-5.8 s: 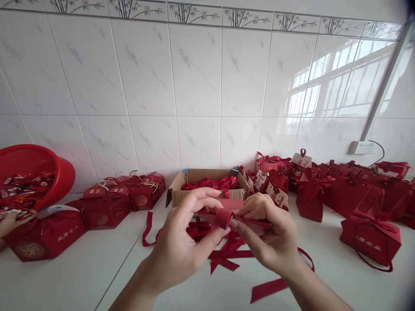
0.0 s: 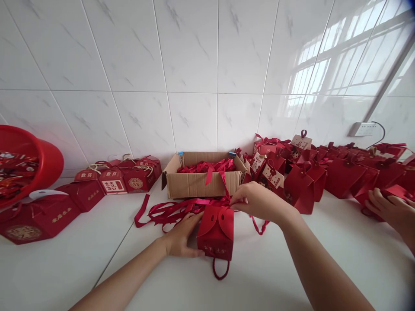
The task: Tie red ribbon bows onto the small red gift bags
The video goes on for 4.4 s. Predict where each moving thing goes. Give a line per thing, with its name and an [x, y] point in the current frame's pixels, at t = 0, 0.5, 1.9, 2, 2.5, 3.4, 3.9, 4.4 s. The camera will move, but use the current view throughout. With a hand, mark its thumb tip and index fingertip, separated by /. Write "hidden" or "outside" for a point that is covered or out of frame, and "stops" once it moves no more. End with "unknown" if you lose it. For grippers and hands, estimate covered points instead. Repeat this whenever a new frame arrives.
small red gift box with cord handle: [216, 232] [215, 233] [220, 249] [221, 248] [225, 238] [222, 243] stops
red satin ribbon: [258, 226] [255, 231] [244, 236] [246, 238] [261, 222] [233, 235] [233, 239] [229, 240]
left hand: [204, 257]/[213, 212] [201, 247]/[204, 201] [219, 217]/[225, 220] [219, 212]/[223, 214] [217, 219]/[211, 206] [206, 209]/[207, 200] [209, 206]/[207, 215] [215, 207]/[211, 214]
right hand: [234, 207]/[232, 212] [235, 214]/[227, 220] [235, 214]/[232, 212] [233, 210]/[229, 207] [237, 193]/[237, 199] [214, 209]/[216, 205] [215, 213]/[215, 208] [216, 213]/[216, 207]

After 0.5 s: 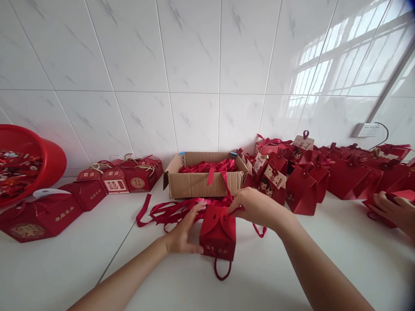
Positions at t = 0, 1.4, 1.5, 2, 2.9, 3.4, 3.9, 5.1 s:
small red gift box with cord handle: [218, 233] [223, 249] [225, 248] [228, 239] [225, 243] stops
red satin ribbon: [258, 232] [247, 236] [249, 239] [267, 222] [236, 235] [236, 239] [233, 241] [212, 218]
left hand: [202, 247]/[206, 201] [221, 218]/[227, 220] [221, 212]/[225, 214] [219, 219]/[213, 206] [208, 210]/[209, 200] [211, 206]/[209, 215] [217, 207]/[212, 214] [140, 168]/[132, 163]
right hand: [237, 214]/[229, 221] [237, 214]/[234, 212] [235, 211]/[231, 207] [240, 193]/[239, 199] [216, 209]/[218, 205] [217, 213]/[217, 208] [218, 213]/[218, 207] [245, 197]/[254, 202]

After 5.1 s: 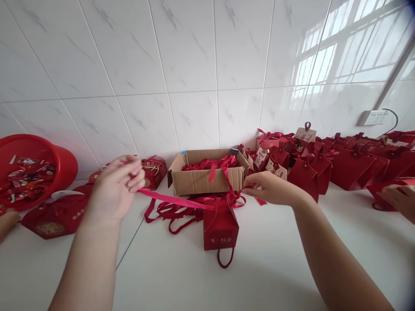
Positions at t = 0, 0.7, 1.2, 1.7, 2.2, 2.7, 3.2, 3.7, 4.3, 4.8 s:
small red gift box with cord handle: [220, 226] [220, 226] [220, 226] [220, 226] [219, 231] [250, 254] [230, 225] [231, 230] [232, 232] [232, 234]
red satin ribbon: [204, 206] [210, 204] [226, 196] [230, 174] [218, 185] [244, 219] [228, 203] [229, 208] [231, 205] [237, 172]
left hand: [143, 167]/[136, 163] [180, 151]/[181, 147] [201, 155]/[195, 153] [232, 168]/[229, 162] [220, 159]/[218, 159] [210, 160]/[210, 160] [184, 153]/[181, 150] [207, 159]/[204, 161] [212, 157]/[212, 161] [236, 171]/[223, 164]
right hand: [244, 191]/[253, 194] [253, 168]/[246, 162] [241, 165]/[239, 180] [238, 172]/[231, 183] [254, 162]/[245, 166] [278, 149]/[271, 152] [278, 147]/[273, 151] [268, 152]/[264, 157] [269, 148]/[265, 159] [238, 176]/[227, 169]

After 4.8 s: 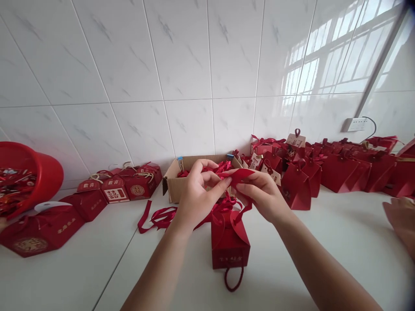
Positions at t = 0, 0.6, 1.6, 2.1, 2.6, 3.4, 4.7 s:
red satin ribbon: [233, 180] [222, 191] [226, 181] [230, 223] [227, 224] [227, 228] [237, 226]
left hand: [233, 178]/[220, 172] [221, 175]/[220, 171] [211, 172]/[208, 155] [171, 219]/[176, 221] [220, 223]/[218, 215] [217, 229]/[212, 217] [224, 228]/[219, 226]
right hand: [234, 183]/[223, 177] [230, 194]/[221, 193] [240, 170]/[231, 174] [287, 218]/[285, 220] [236, 237]/[228, 219] [238, 239]/[234, 230] [242, 224]/[258, 233]

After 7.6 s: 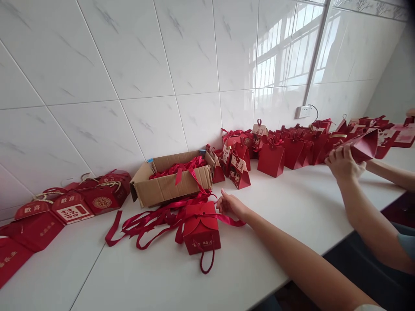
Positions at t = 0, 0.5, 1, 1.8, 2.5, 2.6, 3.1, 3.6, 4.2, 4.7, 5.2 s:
small red gift box with cord handle: [201, 229] [201, 229] [201, 229] [207, 234] [208, 236] [208, 236] [204, 239] stops
red satin ribbon: [214, 216] [212, 216] [213, 216] [215, 219] [219, 204] [218, 205] [208, 211] [199, 216] [196, 213] [196, 209] [199, 210]
right hand: [222, 187]/[218, 209] [216, 195]/[216, 209] [213, 203]/[211, 209] [219, 219]/[227, 227] [222, 205]/[219, 208] [220, 208]/[217, 209] [208, 215]/[205, 211] [204, 216]/[203, 219] [202, 212]/[205, 217] [196, 220]/[202, 231] [199, 213]/[201, 210]

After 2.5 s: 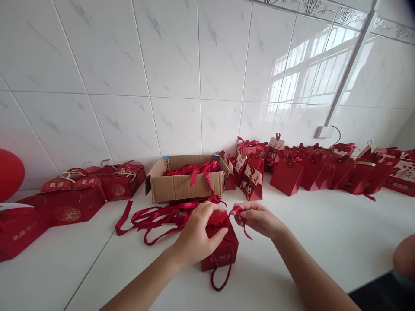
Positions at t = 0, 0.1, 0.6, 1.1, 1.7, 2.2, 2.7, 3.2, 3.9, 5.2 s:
red satin ribbon: [236, 213] [235, 213] [224, 218] [214, 221] [212, 217] [212, 213] [214, 214] [214, 215] [211, 220] [213, 219]
left hand: [223, 229]/[224, 215] [229, 230]/[226, 218] [220, 218]/[222, 217] [207, 216]/[198, 215] [210, 214]/[198, 233] [207, 200]/[215, 190] [211, 217]/[209, 219] [217, 228]/[216, 211] [213, 223]/[211, 217] [208, 220]/[211, 213]
right hand: [239, 214]/[235, 216] [238, 217]/[233, 217] [223, 222]/[219, 217] [220, 222]/[217, 224] [216, 217]/[218, 223] [210, 224]/[214, 237] [215, 218]/[215, 215] [218, 216]/[216, 215] [215, 225]/[210, 221] [216, 220]/[216, 232]

